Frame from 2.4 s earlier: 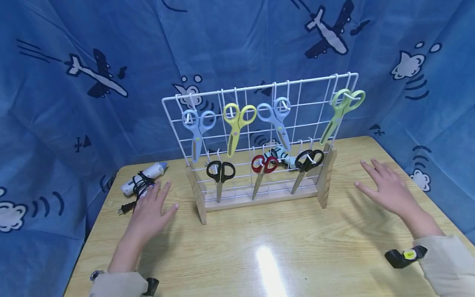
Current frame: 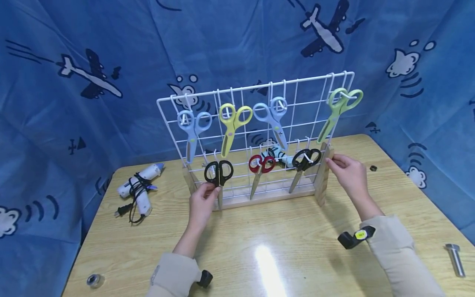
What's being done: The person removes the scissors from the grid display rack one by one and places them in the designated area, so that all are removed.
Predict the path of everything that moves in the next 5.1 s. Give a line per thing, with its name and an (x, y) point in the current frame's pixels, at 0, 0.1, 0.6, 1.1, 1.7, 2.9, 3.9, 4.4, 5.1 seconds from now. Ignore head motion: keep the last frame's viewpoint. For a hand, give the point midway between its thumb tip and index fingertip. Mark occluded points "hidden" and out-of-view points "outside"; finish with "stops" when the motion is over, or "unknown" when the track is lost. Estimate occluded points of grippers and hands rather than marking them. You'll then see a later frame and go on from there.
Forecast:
black-handled scissors: (219, 182) (220, 184) (236, 193) (243, 198) (283, 229) (314, 242) stops
left hand: (220, 185) (221, 186) (237, 197) (243, 203) (281, 227) (311, 241) (307, 241) (297, 189) (298, 170)

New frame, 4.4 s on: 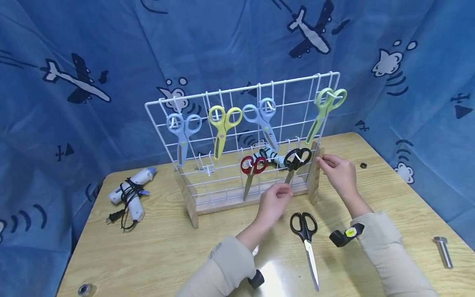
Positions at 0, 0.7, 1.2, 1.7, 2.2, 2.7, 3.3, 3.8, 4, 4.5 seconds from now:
black-handled scissors: (292, 169) (291, 169) (294, 172) (299, 182) (290, 207) (275, 229) (279, 238) (281, 239) stops
left hand: (289, 189) (290, 170) (294, 172) (297, 182) (288, 203) (274, 224) (276, 232) stops

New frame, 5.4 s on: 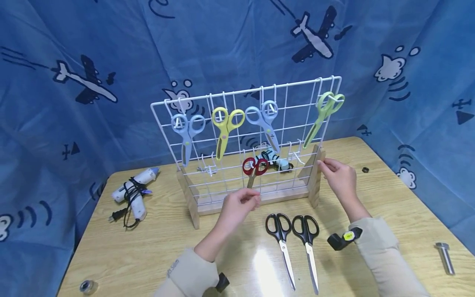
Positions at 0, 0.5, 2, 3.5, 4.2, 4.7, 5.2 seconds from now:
red-handled scissors: (253, 176) (253, 176) (255, 203) (255, 243) stops
left hand: (259, 194) (249, 178) (253, 201) (254, 240) (256, 227) (297, 168) (314, 124)

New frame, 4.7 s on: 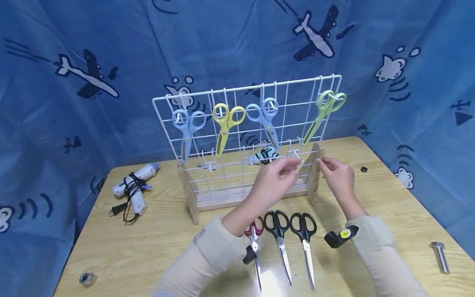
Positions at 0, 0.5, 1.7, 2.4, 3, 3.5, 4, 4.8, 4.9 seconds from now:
green craft scissors: (322, 115) (320, 116) (340, 119) (304, 154) (237, 196) (227, 235) (230, 244) (234, 247) (234, 246)
left hand: (296, 165) (314, 122) (332, 126) (297, 160) (237, 200) (228, 233) (231, 242) stops

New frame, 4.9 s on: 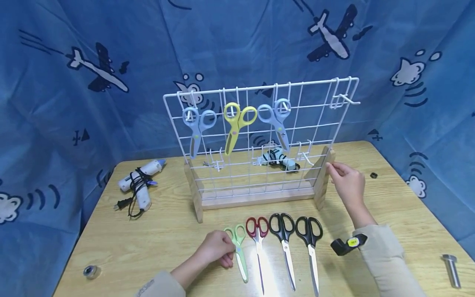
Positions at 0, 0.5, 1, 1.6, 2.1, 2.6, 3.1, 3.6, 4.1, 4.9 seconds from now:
light blue craft scissors: (278, 124) (278, 124) (278, 124) (278, 124) (278, 126) (281, 128) (284, 139) (245, 168) (222, 194) (206, 238)
left hand: (235, 242) (256, 187) (279, 158) (272, 136) (276, 133) (280, 132) (280, 144) (244, 172) (222, 198) (207, 235)

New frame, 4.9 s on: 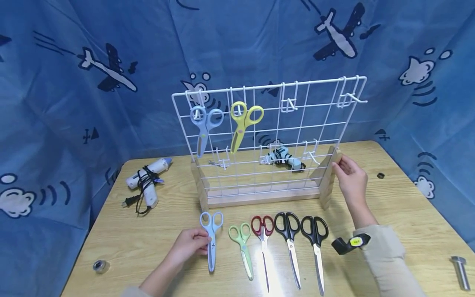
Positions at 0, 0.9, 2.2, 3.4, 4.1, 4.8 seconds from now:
light blue craft scissors: (212, 236) (216, 247) stops
yellow craft scissors: (242, 126) (242, 126) (242, 126) (247, 130) (243, 149) (189, 199)
left hand: (213, 233) (216, 244) (236, 143) (247, 133) (242, 151) (189, 200)

